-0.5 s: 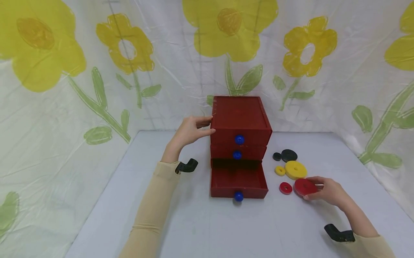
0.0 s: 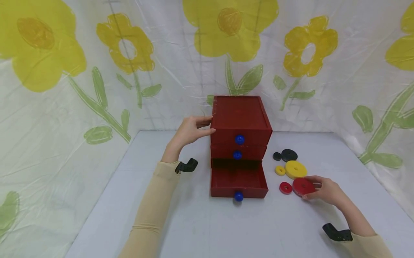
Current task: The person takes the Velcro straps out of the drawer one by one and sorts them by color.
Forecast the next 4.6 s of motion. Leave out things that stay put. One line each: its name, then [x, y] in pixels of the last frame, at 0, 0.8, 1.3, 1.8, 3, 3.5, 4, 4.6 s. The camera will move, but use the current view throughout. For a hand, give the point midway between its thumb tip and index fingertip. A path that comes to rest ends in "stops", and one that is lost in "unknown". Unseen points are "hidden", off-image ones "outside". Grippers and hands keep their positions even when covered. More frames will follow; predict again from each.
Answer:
red drawer with blue knob: [238, 183] [238, 183] [238, 183] [238, 183] [238, 183] [238, 179] [237, 171] hidden
right hand: [301, 188] [302, 185] [287, 181] [263, 187] [239, 203] [236, 200] [234, 189] unknown

